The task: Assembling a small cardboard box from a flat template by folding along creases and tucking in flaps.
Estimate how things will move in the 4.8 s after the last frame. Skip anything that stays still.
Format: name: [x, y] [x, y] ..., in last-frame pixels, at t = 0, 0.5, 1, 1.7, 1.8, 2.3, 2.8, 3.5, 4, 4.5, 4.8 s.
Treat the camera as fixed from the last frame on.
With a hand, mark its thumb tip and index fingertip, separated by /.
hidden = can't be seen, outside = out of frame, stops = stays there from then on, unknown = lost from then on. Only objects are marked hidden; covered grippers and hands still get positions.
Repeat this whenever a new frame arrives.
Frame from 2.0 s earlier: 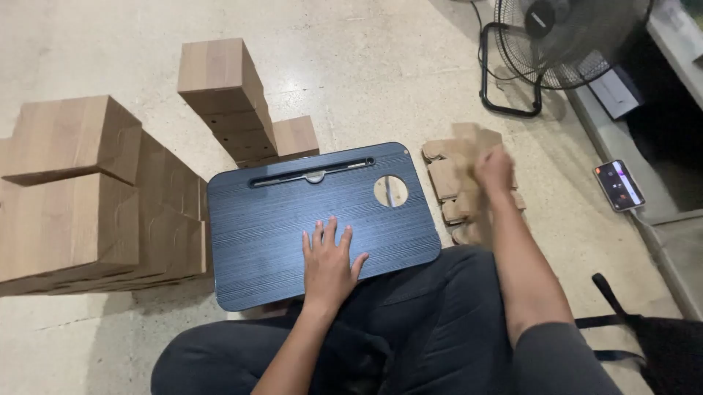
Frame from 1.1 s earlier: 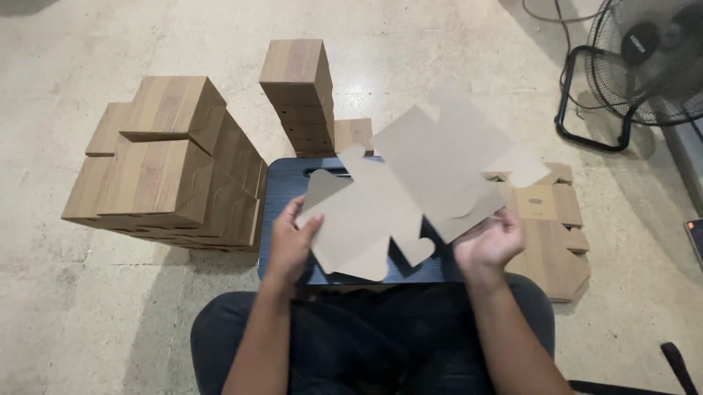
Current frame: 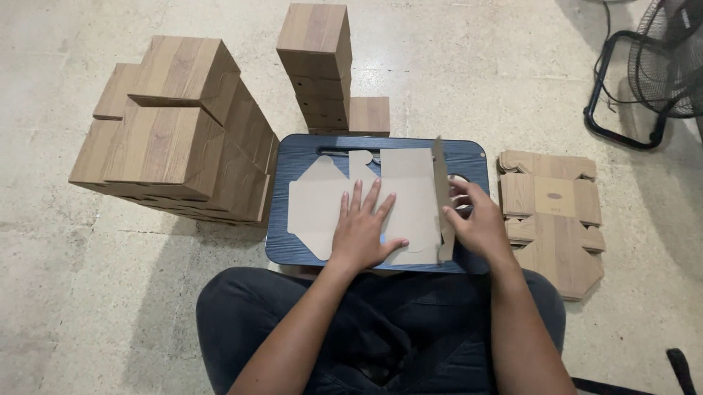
wood-print cardboard box template: [371, 206] [365, 205] [364, 206] [364, 206] [364, 207] [363, 206] [364, 207] [419, 203] [379, 203] stops
left hand: [410, 243]/[393, 196] [408, 222]/[401, 191] [409, 228]/[402, 198] [410, 229]/[402, 198] [409, 230]/[402, 199] [406, 228]/[401, 199] [388, 217]/[394, 192] [391, 229]/[384, 197] [330, 178]/[338, 176] [381, 220]/[355, 186] [382, 221]/[356, 186]
right hand: [444, 210]/[451, 182] [401, 227]/[407, 190] [397, 254]/[415, 218] [396, 247]/[416, 215] [398, 246]/[416, 217] [393, 228]/[415, 196] [407, 236]/[430, 190] [502, 202]/[492, 184] [384, 238]/[395, 199] [380, 252]/[394, 207] [383, 260]/[400, 220]

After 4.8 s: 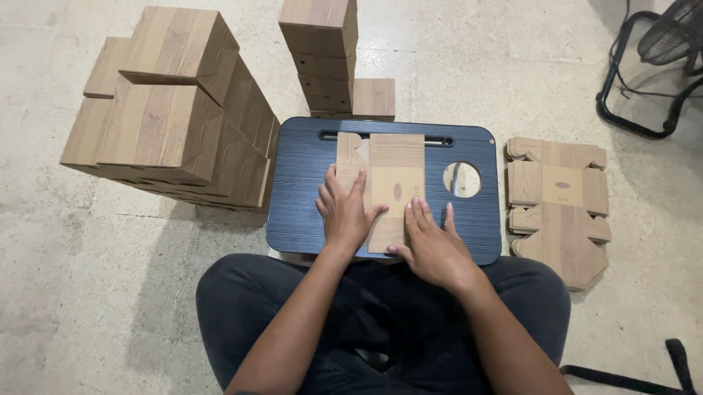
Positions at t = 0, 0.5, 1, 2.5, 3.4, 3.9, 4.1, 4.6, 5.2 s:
left hand: [388, 210]/[362, 173] [389, 209]/[363, 173] [388, 210]/[363, 173] [384, 195]/[395, 208] [316, 160]/[300, 161] [401, 219]/[388, 193] [399, 222]/[388, 193] [397, 195]/[367, 168] [401, 225]/[364, 189]
right hand: [388, 249]/[407, 209] [383, 219]/[406, 183] [386, 209]/[410, 176] [392, 224]/[404, 188] [457, 198]/[456, 191] [416, 212]/[436, 185] [420, 213]/[414, 178] [394, 229]/[393, 193] [395, 231]/[393, 194]

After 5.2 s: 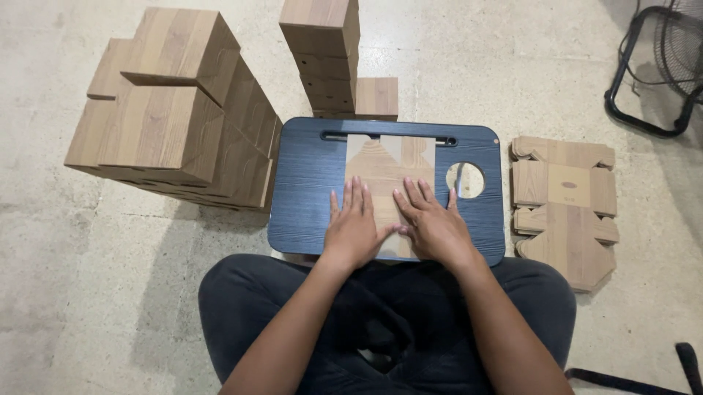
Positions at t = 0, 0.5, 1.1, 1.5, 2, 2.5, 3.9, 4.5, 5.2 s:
wood-print cardboard box template: [390, 195] [391, 196] [389, 195] [378, 196] [386, 201] [379, 192] [356, 202] [367, 194] [364, 183]
left hand: [403, 225]/[366, 189] [404, 235]/[367, 197] [381, 241]/[359, 182] [315, 197]/[290, 159] [375, 215]/[354, 186] [421, 226]/[412, 193] [425, 217]/[422, 224] [413, 263]/[418, 205] [394, 205]/[369, 176]
right hand: [397, 231]/[395, 194] [400, 232]/[396, 194] [394, 238]/[422, 168] [452, 217]/[458, 163] [475, 200]/[462, 190] [468, 223]/[463, 205] [443, 207]/[455, 195] [459, 197]/[450, 189] [443, 219]/[452, 214]

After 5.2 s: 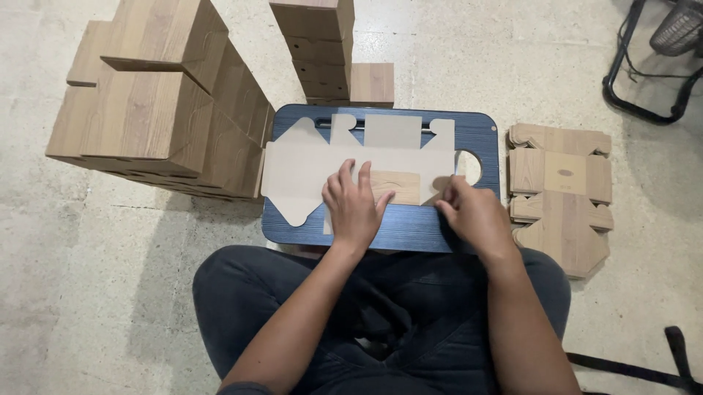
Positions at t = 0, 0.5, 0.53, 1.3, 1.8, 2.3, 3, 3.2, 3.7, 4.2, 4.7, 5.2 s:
wood-print cardboard box template: [360, 172] [361, 171] [360, 171] [359, 171] [385, 177] [397, 180] [401, 176] [402, 176] [402, 175] [405, 175] [406, 174] [425, 176]
left hand: [390, 195]/[365, 164] [379, 198]/[359, 166] [375, 198]/[355, 165] [356, 205]/[341, 167] [360, 260]/[369, 191] [376, 254]/[379, 197] [385, 256]/[384, 193] [383, 254]/[384, 192] [380, 208]/[365, 166] [368, 205]/[351, 163] [369, 207]/[350, 164] [353, 261]/[359, 192]
right hand: [440, 208]/[450, 203] [408, 223]/[400, 210] [408, 222]/[401, 210] [410, 222]/[407, 210] [440, 211]/[441, 206] [416, 225]/[415, 204] [397, 243]/[391, 204] [392, 244]/[387, 203] [393, 201]/[397, 186] [393, 210]/[399, 172] [394, 213]/[395, 175] [419, 213]/[417, 178]

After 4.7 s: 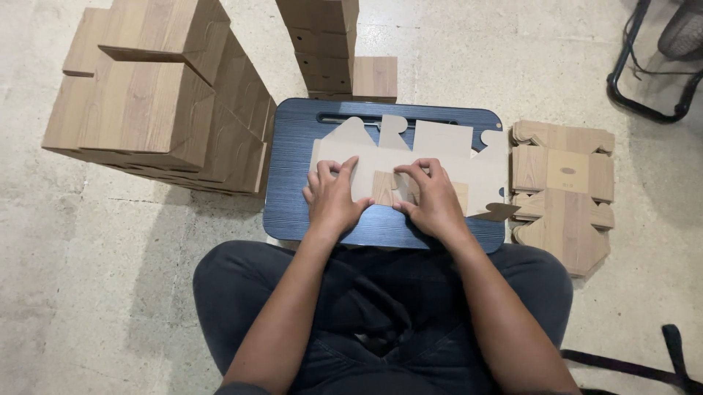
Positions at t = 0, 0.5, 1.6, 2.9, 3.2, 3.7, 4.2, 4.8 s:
wood-print cardboard box template: [409, 170] [428, 172] [432, 167] [431, 166] [431, 166] [430, 171] [410, 182] [371, 175]
left hand: [371, 203]/[353, 159] [355, 258]/[361, 188] [366, 215]/[369, 200] [381, 198]/[327, 147] [352, 196]/[295, 145] [370, 191]/[373, 173] [382, 209]/[384, 190] [388, 206]/[376, 177]
right hand: [396, 209]/[398, 170] [422, 209]/[420, 173] [425, 188]/[429, 187] [392, 199]/[421, 148] [392, 199]/[422, 149] [429, 210]/[416, 216] [459, 202]/[445, 222] [431, 205]/[427, 186]

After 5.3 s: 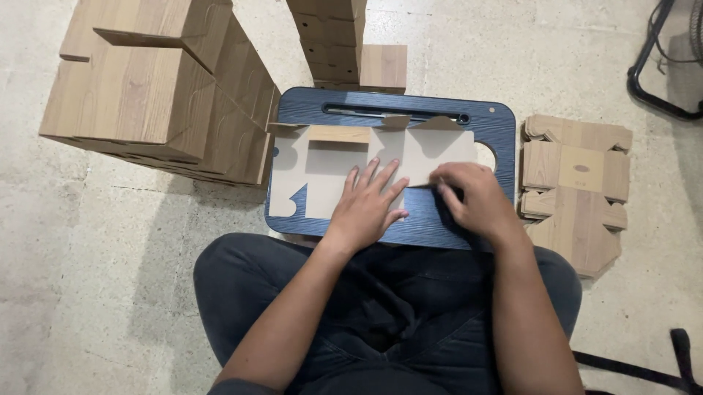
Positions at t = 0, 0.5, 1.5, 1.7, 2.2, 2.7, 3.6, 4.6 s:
wood-print cardboard box template: [375, 168] [375, 167] [371, 166] [373, 165] [384, 166] [382, 163] [383, 161] [408, 154]
left hand: [406, 213]/[407, 181] [413, 209]/[413, 191] [403, 220]/[410, 187] [397, 231]/[409, 181] [381, 201]/[396, 178] [379, 199]/[390, 158] [382, 190]/[361, 153] [376, 179]/[355, 145]
right hand: [439, 187]/[429, 177] [447, 185]/[472, 138] [438, 192]/[451, 153] [440, 182]/[437, 161] [453, 182]/[439, 179] [410, 187]/[439, 169] [411, 184]/[435, 157] [438, 201]/[454, 152]

